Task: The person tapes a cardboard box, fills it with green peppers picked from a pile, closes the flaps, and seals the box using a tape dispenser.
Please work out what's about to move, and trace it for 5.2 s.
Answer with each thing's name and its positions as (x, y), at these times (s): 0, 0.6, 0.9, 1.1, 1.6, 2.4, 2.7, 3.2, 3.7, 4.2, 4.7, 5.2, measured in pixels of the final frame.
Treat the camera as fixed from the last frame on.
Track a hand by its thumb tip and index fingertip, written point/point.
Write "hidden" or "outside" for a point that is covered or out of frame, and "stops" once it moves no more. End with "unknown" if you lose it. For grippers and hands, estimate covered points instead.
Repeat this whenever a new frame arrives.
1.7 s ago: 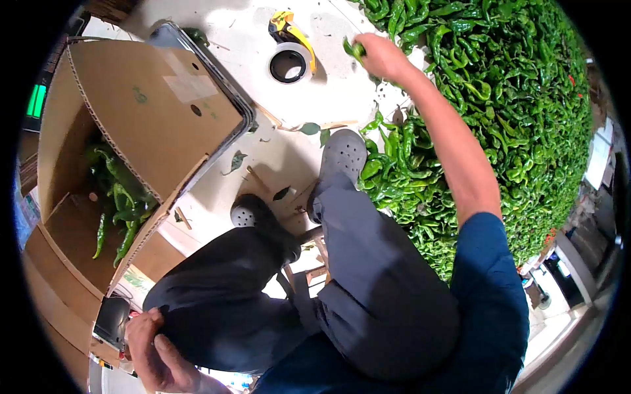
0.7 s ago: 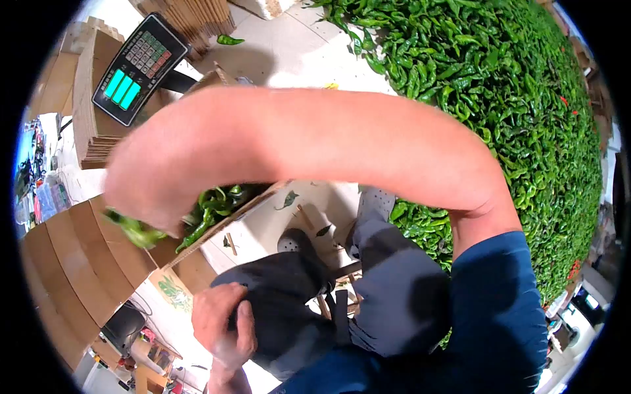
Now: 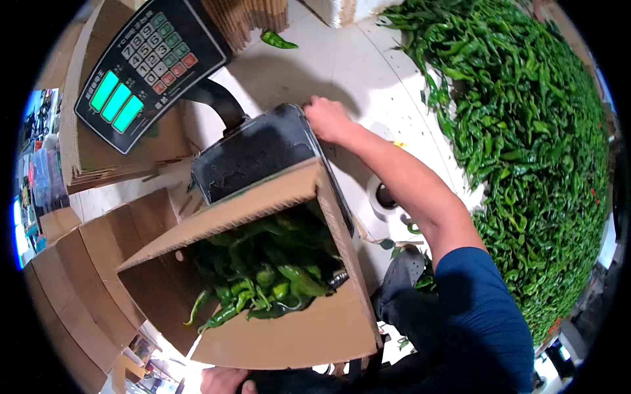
long green pepper: (278, 40) (298, 52) (330, 60) (216, 290) (218, 295) (218, 295) (218, 295) (218, 295) hidden hidden hidden hidden
pair of short green peppers: hidden hidden hidden hidden (251, 264) (247, 279) (226, 327) outside hidden hidden hidden hidden
small curved green pepper: hidden hidden hidden hidden hidden (418, 219) (418, 219) (418, 219) (418, 219) (461, 221) hidden hidden
left hand: (248, 381)/(244, 371) outside outside (161, 334)/(157, 325) (197, 177)/(192, 167) (256, 281)/(229, 269) (232, 323)/(206, 323) outside (166, 355)/(126, 335) outside outside outside
right hand: (314, 120)/(311, 105) (301, 68)/(309, 64) (328, 182)/(350, 131) outside (445, 294)/(450, 276) (449, 293)/(453, 270) (451, 294)/(457, 272) (440, 299)/(444, 273) (427, 213)/(433, 205) (446, 236)/(448, 228) (487, 212)/(492, 204) (465, 229)/(477, 209)

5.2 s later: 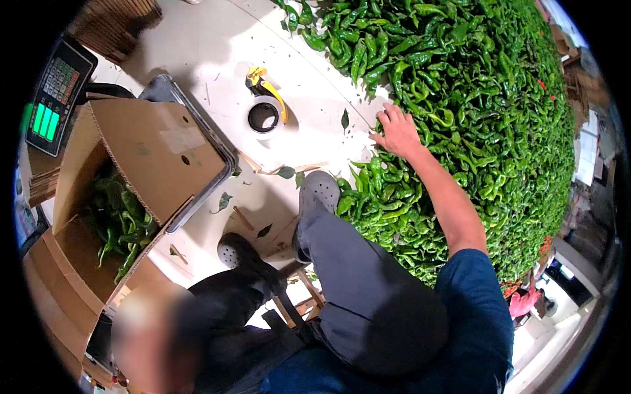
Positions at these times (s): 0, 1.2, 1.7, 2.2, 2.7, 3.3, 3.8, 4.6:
handful of green peppers: hidden hidden hidden hidden (200, 124) (52, 231) (90, 237) hidden
left hand: (181, 343)/(165, 317) (188, 372)/(163, 349) (165, 320)/(156, 288) (170, 338)/(154, 307) (191, 373)/(169, 359) outside/(157, 389) (165, 386)/(146, 373) (172, 363)/(151, 348)
right hand: (374, 136)/(382, 113) (397, 160)/(397, 140) (402, 155)/(402, 137) (417, 135)/(424, 113) (114, 148)/(147, 21) (63, 246)/(51, 221) (94, 245)/(82, 219) (370, 225)/(368, 166)

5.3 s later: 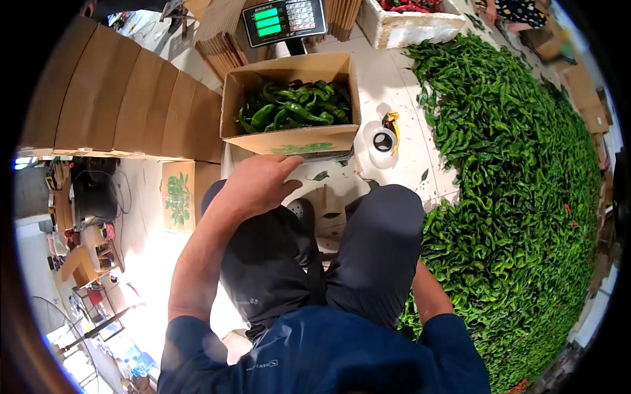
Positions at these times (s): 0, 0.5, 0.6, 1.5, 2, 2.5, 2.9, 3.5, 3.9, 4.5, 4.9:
handful of green peppers: hidden hidden hidden hidden (449, 226) (281, 71) (279, 92) hidden hidden hidden hidden
left hand: (295, 186)/(298, 163) (295, 192)/(302, 168) (294, 193)/(301, 168) (298, 202)/(302, 176) (300, 203)/(303, 179) (287, 201)/(286, 180) (279, 197)/(275, 180) (289, 199)/(288, 178) (297, 196)/(302, 172) (302, 186)/(310, 163) (303, 181)/(313, 159)
right hand: (395, 247)/(403, 228) (388, 246)/(397, 226) (387, 243)/(397, 224) (415, 254)/(421, 234) (457, 235)/(453, 208) (303, 67)/(270, 52) (292, 87)/(283, 75) (345, 92)/(349, 78) (424, 236)/(429, 203) (387, 259)/(403, 232) (410, 228)/(434, 207)

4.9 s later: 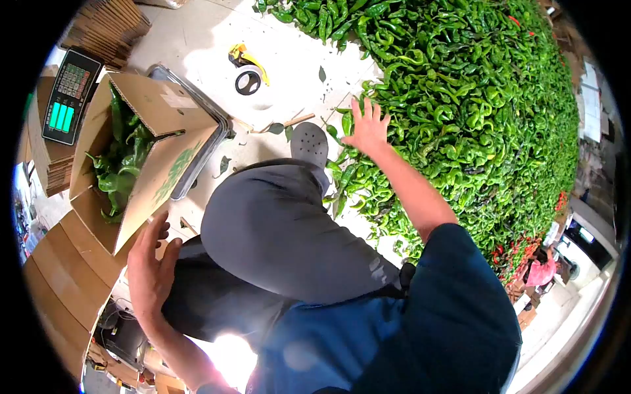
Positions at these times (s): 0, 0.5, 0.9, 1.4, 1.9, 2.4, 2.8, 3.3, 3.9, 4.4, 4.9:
handful of green peppers: hidden hidden hidden hidden (329, 120) (331, 116) (340, 118) (282, 36) (98, 173) (107, 168) (107, 168)
left hand: (174, 243)/(163, 212) (176, 239)/(165, 207) (177, 236)/(166, 205) (179, 232)/(168, 200) (181, 226)/(171, 194) (182, 224)/(173, 193) (181, 224)/(171, 196) (186, 226)/(174, 197) (185, 236)/(172, 212) (186, 249)/(173, 225) (188, 229)/(177, 203)
right hand: (345, 142)/(356, 102) (333, 146)/(340, 108) (333, 140)/(345, 106) (344, 137)/(348, 105) (329, 133)/(336, 107) (339, 123)/(342, 105) (342, 128)/(352, 109) (258, 82)/(241, 34) (81, 188)/(64, 181) (365, 144)/(375, 104) (365, 137)/(374, 104)

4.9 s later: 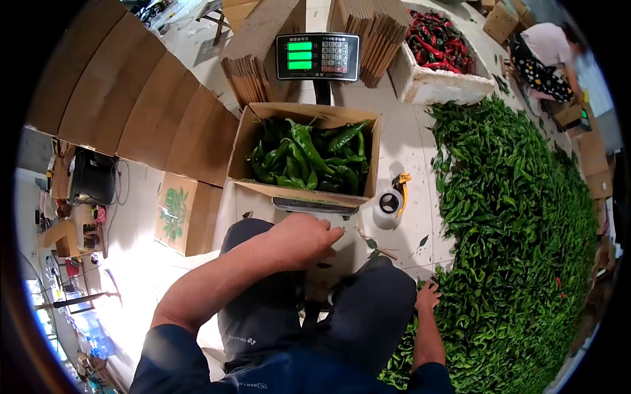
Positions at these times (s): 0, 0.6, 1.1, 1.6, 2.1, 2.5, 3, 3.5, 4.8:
left hand: (326, 252)/(336, 233) (327, 251)/(330, 231) (331, 250)/(335, 231) (332, 252)/(334, 232) (327, 251)/(327, 233) (326, 251)/(326, 234) (327, 252)/(329, 236) (329, 262)/(329, 242) (313, 271)/(314, 253)
right hand: (408, 298)/(431, 284) (407, 295)/(425, 281) (403, 310)/(407, 296) (394, 304)/(399, 293) (396, 309)/(402, 300) (402, 320)/(408, 313) (408, 321)/(418, 308) (424, 343)/(432, 320) (353, 136)/(356, 106)

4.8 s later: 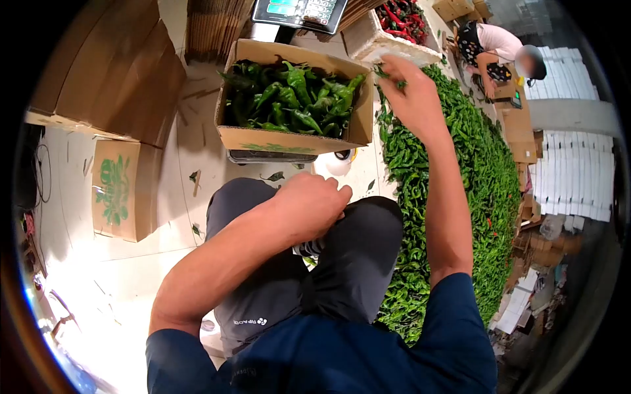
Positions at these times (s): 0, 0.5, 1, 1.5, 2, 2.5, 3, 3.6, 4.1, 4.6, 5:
handful of green peppers: hidden hidden hidden hidden hidden hidden hidden (339, 241) (362, 252) (435, 165) (292, 71)
left hand: (336, 217)/(334, 199) (322, 215)/(325, 196) (330, 207)/(333, 191) (315, 201)/(331, 182) (322, 197)/(339, 182) (325, 199)/(339, 182) (321, 198)/(329, 181) (324, 198)/(331, 180) (322, 194)/(330, 177) (335, 200)/(338, 181) (331, 202)/(333, 184)
right hand: (381, 89)/(383, 64) (343, 262)/(348, 248) (340, 266)/(344, 250) (329, 272)/(340, 245) (336, 244)/(359, 228) (342, 237)/(350, 229) (321, 250)/(346, 235) (333, 246)/(342, 237) (360, 254)/(363, 245) (437, 171)/(433, 142) (315, 75)/(285, 59)

